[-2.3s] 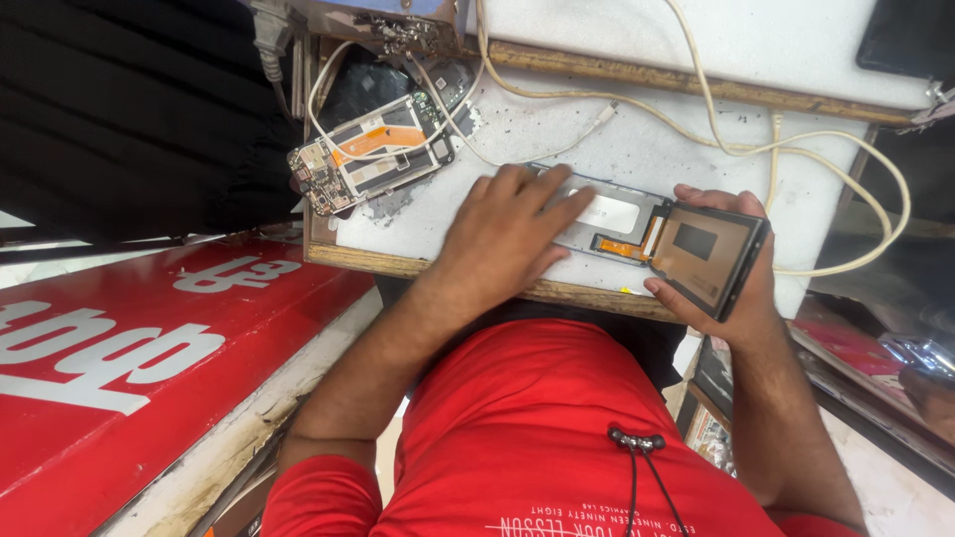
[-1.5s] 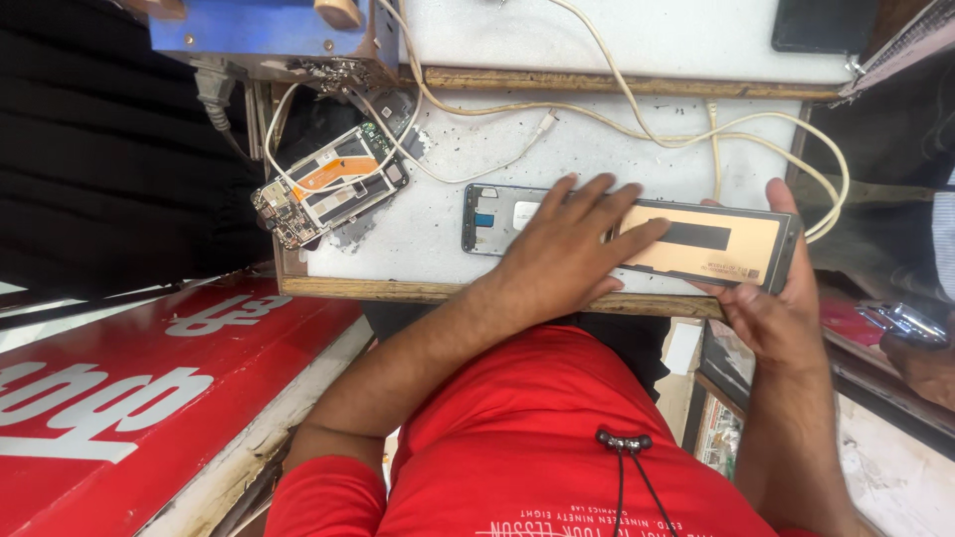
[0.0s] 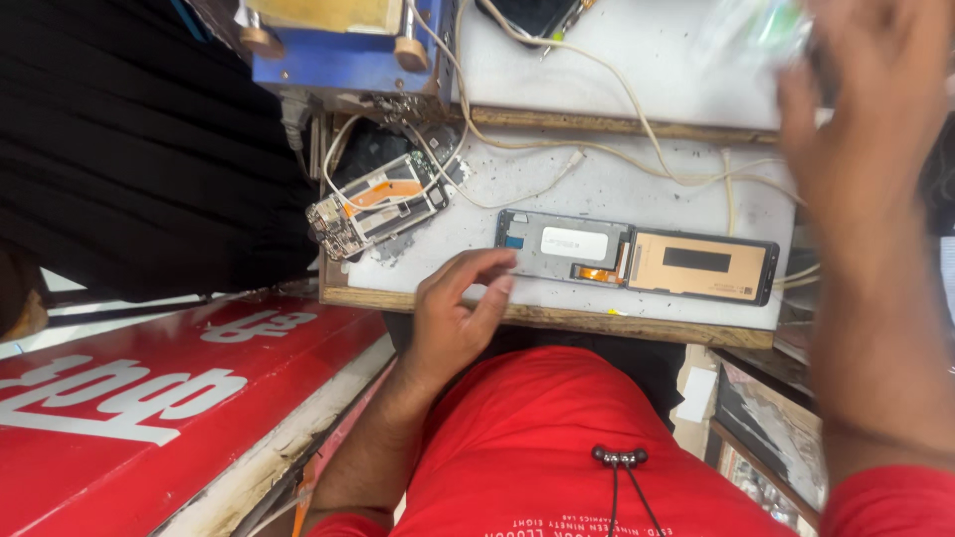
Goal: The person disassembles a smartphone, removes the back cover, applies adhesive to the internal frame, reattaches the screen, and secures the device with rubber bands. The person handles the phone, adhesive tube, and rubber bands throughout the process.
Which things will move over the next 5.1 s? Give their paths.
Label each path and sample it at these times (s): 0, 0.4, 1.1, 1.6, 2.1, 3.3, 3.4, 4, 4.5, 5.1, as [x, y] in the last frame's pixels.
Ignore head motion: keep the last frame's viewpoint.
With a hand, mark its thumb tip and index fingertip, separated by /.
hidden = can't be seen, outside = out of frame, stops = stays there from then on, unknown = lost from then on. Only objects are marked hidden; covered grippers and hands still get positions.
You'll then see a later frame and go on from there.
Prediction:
white adhesive tube with green nozzle: [758, 30] [547, 282] [484, 217] [534, 252] [573, 290] [576, 340] [577, 341] [495, 263] [579, 243] [581, 239]
left hand: [509, 279]/[508, 251] [537, 294]/[532, 252] [480, 232]/[470, 201] [524, 253]/[523, 230] [548, 299]/[556, 279] [560, 344]/[584, 329] [563, 348]/[583, 329] [488, 272]/[480, 247] [551, 257]/[567, 222] [554, 253]/[572, 219]
right hand: [795, 63]/[824, 1] [607, 294]/[603, 267] outside [591, 256]/[594, 233] [633, 281]/[631, 282] [610, 346]/[609, 331] [608, 347]/[610, 334] [565, 376]/[577, 369] [520, 368]/[509, 338] [515, 365]/[508, 340]

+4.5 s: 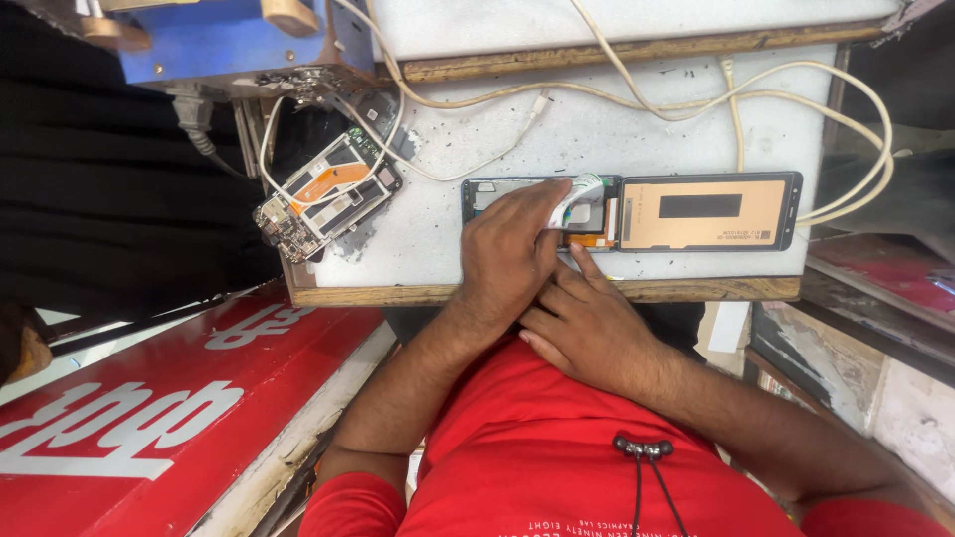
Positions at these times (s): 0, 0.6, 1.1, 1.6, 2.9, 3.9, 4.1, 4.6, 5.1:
white adhesive tube with green nozzle: [577, 201] [581, 196] [569, 208] [571, 281] [581, 197] [581, 196] [579, 195] [569, 199] [550, 197]
left hand: [548, 221]/[561, 179] [553, 216]/[566, 175] [543, 223]/[548, 192] [536, 297]/[560, 272] [560, 214]/[565, 178] [554, 210]/[560, 180] [553, 212]/[558, 181] [541, 216]/[547, 188] [526, 216]/[529, 185]
right hand: [528, 344]/[513, 313] [523, 341]/[513, 314] [531, 336]/[520, 314] [558, 300]/[550, 288] [547, 318]/[559, 257] [552, 314]/[562, 269] [552, 312]/[561, 271] [553, 313]/[559, 254] [551, 308]/[559, 245]

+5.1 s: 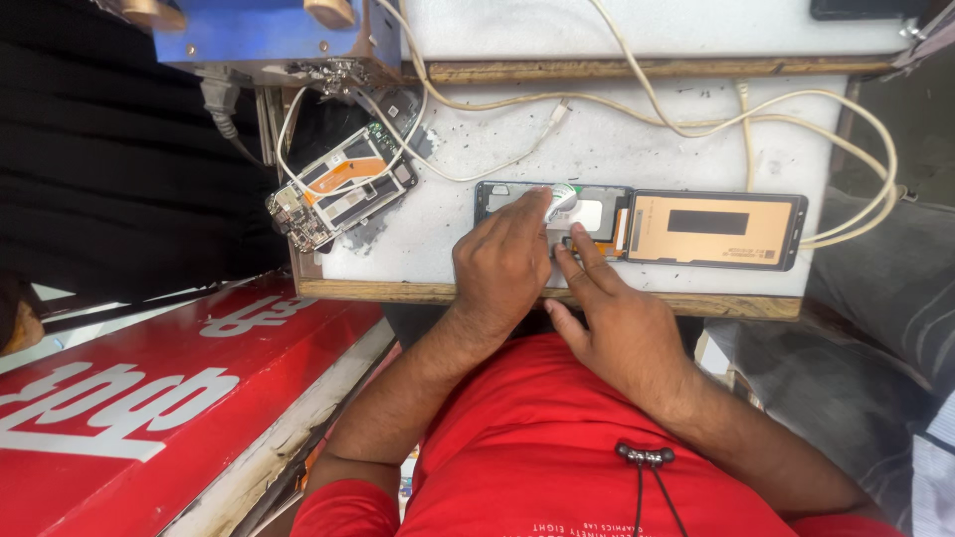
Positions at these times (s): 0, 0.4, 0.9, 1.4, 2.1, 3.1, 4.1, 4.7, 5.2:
white adhesive tube with green nozzle: [560, 201] [547, 199] [532, 200] [510, 198] [477, 200] [454, 211] [454, 248] [457, 265] [452, 266]
left hand: [534, 219]/[540, 189] [519, 217]/[529, 188] [506, 221]/[512, 189] [485, 219]/[491, 187] [450, 218]/[454, 188] [436, 232]/[431, 202] [433, 268]/[432, 240] [434, 288]/[435, 257] [439, 278]/[437, 251]

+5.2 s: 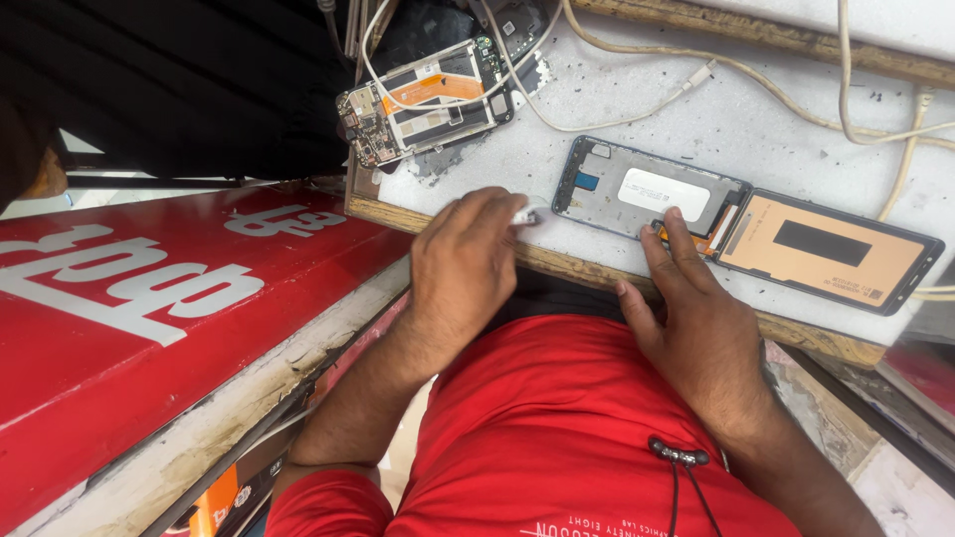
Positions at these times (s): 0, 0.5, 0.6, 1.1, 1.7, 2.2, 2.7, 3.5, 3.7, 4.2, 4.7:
white adhesive tube with green nozzle: [527, 215] [531, 208] [531, 203] [536, 186] [543, 153] [548, 135] [553, 127] [557, 140] [556, 142] [565, 142] [585, 146]
left hand: [508, 224]/[516, 195] [509, 215]/[519, 186] [508, 211]/[519, 186] [513, 186]/[525, 167] [520, 151]/[533, 129] [525, 141]/[539, 119] [532, 131]/[547, 106] [535, 154]/[546, 120] [539, 157]/[545, 125] [536, 159]/[554, 125] [556, 159]/[578, 127]
right hand: [622, 292]/[649, 230] [623, 293]/[650, 231] [625, 292]/[650, 228] [623, 293]/[650, 231] [618, 289]/[645, 226] [618, 290]/[641, 232] [617, 289]/[642, 230] [672, 301]/[669, 305] [662, 299]/[653, 297] [639, 308]/[637, 315] [629, 301]/[639, 308]

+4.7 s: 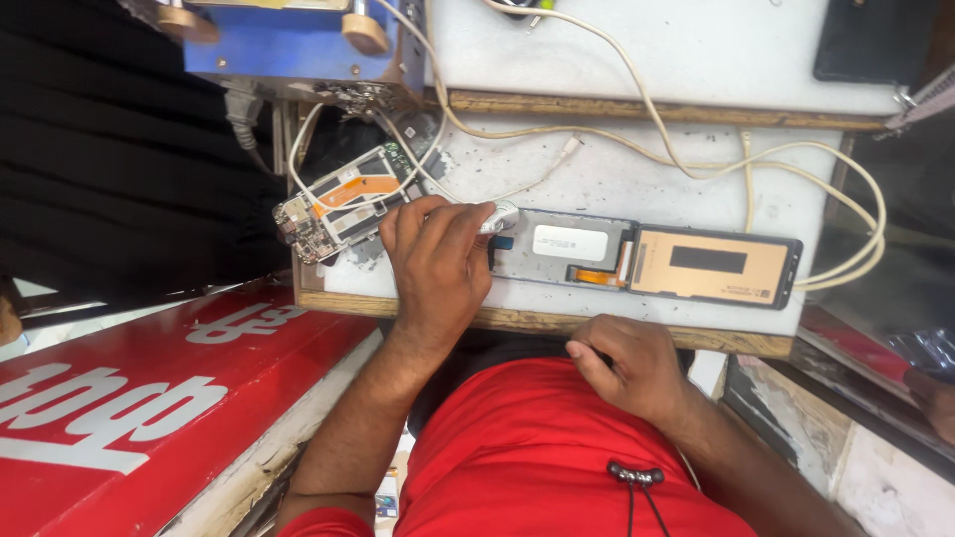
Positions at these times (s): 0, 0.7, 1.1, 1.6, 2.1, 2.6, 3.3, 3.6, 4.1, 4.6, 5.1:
white adhesive tube with green nozzle: [498, 218] [532, 220] [554, 218] [589, 221] [616, 222] [569, 233] [581, 278] [576, 279] [564, 280] [548, 283] [527, 283]
left hand: [477, 232]/[487, 205] [500, 235]/[521, 204] [524, 233]/[545, 203] [563, 233]/[582, 203] [591, 228]/[611, 208] [550, 246]/[562, 220] [574, 282]/[577, 261] [567, 284]/[570, 262] [550, 286]/[559, 264] [528, 288]/[541, 267] [504, 293]/[519, 270]
right hand: [572, 344]/[582, 348] [571, 340]/[574, 338] [567, 344]/[581, 348] [571, 340]/[577, 340] [564, 352]/[581, 351] [561, 371]/[577, 363] [561, 377]/[559, 369] [560, 375]/[560, 365] [584, 379]/[567, 372] outside [614, 345]/[603, 300]

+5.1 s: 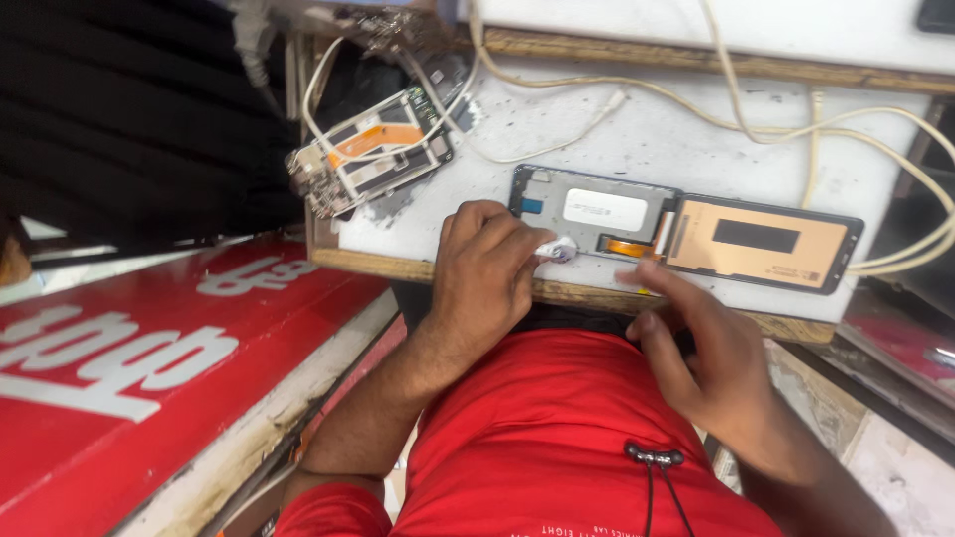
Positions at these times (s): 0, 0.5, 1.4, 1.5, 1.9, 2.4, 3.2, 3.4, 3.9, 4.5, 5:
phone screen panel with copper-coloured back: [762, 243] [762, 243] [762, 243] [762, 243] [762, 243] [762, 243] [762, 243] [762, 243] [762, 243] [763, 239] [803, 251]
white adhesive tube with green nozzle: [557, 248] [534, 245] [498, 239] [496, 239] [491, 235] [483, 224] [488, 168] [492, 169] [510, 159] [714, 83] [693, 98]
left hand: [530, 257]/[549, 233] [513, 253]/[530, 229] [477, 247]/[492, 223] [471, 248]/[488, 223] [471, 245]/[483, 220] [473, 230]/[477, 208] [480, 177]/[482, 150] [474, 181]/[481, 152] [518, 173]/[509, 124] [724, 100]/[713, 24] [771, 276]/[782, 258]
right hand: [647, 319]/[640, 270] [610, 298]/[613, 226] [604, 290]/[604, 222] [603, 289]/[602, 224] [601, 291]/[599, 229] [601, 291]/[596, 231] [602, 293]/[596, 231] [601, 292]/[597, 231] [675, 297]/[688, 246] [795, 296]/[805, 202] [837, 310]/[844, 197]

